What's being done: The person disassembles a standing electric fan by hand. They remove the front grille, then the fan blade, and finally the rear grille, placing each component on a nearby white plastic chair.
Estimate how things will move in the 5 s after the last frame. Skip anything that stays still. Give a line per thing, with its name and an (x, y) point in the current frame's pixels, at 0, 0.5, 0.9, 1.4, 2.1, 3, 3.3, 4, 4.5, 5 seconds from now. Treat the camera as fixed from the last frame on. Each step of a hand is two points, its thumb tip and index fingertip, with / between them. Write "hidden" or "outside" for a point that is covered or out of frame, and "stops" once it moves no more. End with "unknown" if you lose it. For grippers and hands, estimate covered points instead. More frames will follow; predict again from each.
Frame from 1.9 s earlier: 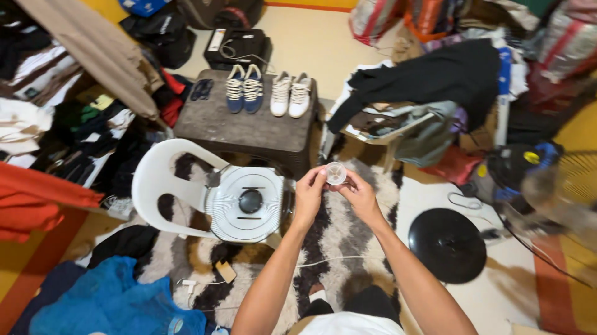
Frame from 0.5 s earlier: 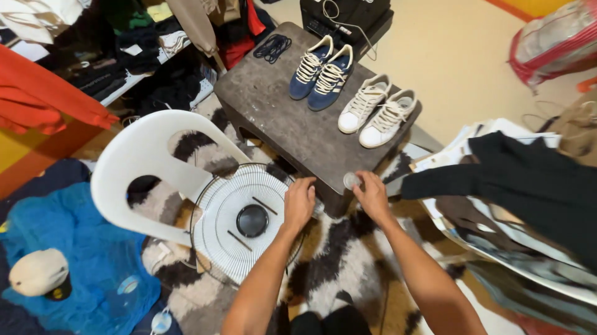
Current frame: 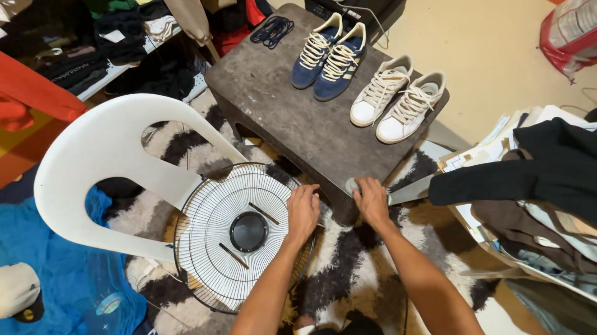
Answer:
small clear round blade cap: (353, 186) (374, 196) stops
left hand: (315, 196)/(316, 186) (319, 216)/(301, 184) (315, 260)/(293, 211) outside unknown
right hand: (356, 191)/(357, 180) (372, 218)/(397, 184) (470, 318)/(526, 265) outside unknown

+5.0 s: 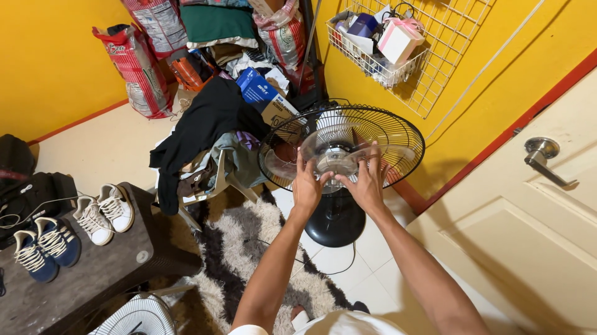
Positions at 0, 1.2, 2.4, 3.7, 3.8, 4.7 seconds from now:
right hand: (337, 179)/(358, 156) (337, 181)/(361, 159) (357, 179)/(369, 168) (347, 177)/(360, 165) stops

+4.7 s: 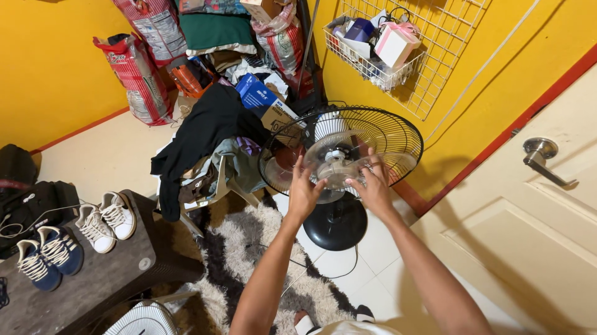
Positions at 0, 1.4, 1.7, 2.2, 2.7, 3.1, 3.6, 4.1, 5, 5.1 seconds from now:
right hand: (347, 182)/(359, 168) (347, 182)/(359, 165) (348, 183)/(357, 168) (348, 180)/(357, 160) (349, 181)/(355, 165) (349, 181)/(355, 163) (349, 181)/(354, 164) (347, 185)/(349, 182) (348, 182)/(356, 171) (350, 183)/(355, 171)

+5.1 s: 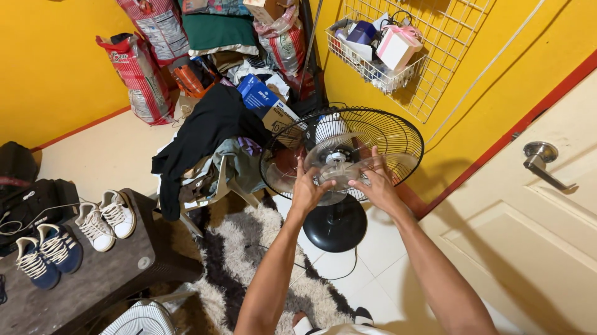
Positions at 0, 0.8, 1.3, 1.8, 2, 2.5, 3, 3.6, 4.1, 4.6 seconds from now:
clear plastic fan blade: (340, 174) (340, 182) (345, 185) (306, 217) (273, 237) (184, 311) (121, 330) outside outside outside
left hand: (335, 184)/(320, 170) (333, 192)/(321, 174) (311, 212)/(306, 204) (255, 263)/(233, 261) (224, 295)/(227, 285) outside outside outside outside outside
right hand: (350, 185)/(356, 173) (352, 193)/(361, 185) (359, 196)/(360, 190) (321, 226)/(319, 222) (288, 244)/(288, 243) (237, 315)/(232, 305) (195, 318)/(187, 314) (148, 327)/(137, 325) outside outside/(164, 330)

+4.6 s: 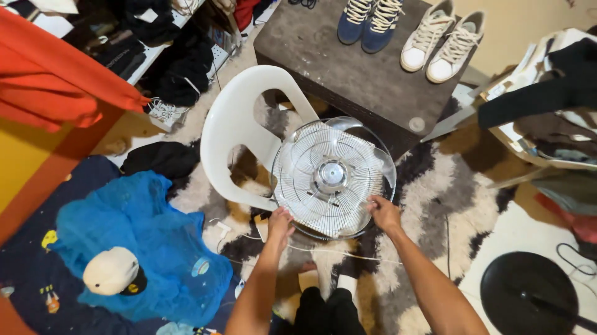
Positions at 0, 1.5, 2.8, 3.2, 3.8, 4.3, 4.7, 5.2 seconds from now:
left hand: (288, 213)/(284, 206) (296, 209)/(295, 203) outside/(513, 282) outside outside outside unknown
right hand: (368, 205)/(369, 197) (361, 201)/(363, 191) outside outside outside outside outside outside

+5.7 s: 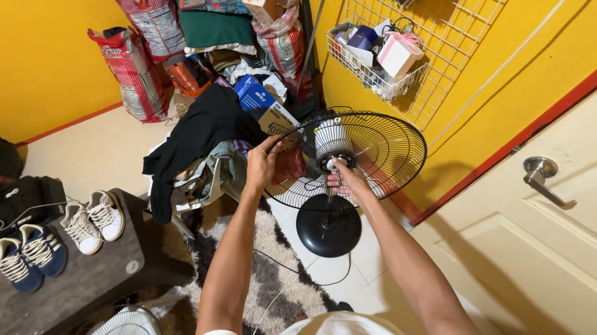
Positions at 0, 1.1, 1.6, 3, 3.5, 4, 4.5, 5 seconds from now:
left hand: (279, 143)/(279, 136) (280, 144)/(281, 135) (283, 151)/(269, 133) (326, 184)/(329, 165) (328, 182)/(327, 166) (333, 188)/(329, 165) stops
right hand: (335, 160)/(332, 173) (327, 166)/(340, 174) (334, 167)/(350, 168) (366, 167)/(356, 165) (362, 163)/(350, 159) (361, 164)/(346, 162) (356, 167)/(344, 167) (358, 170)/(344, 169)

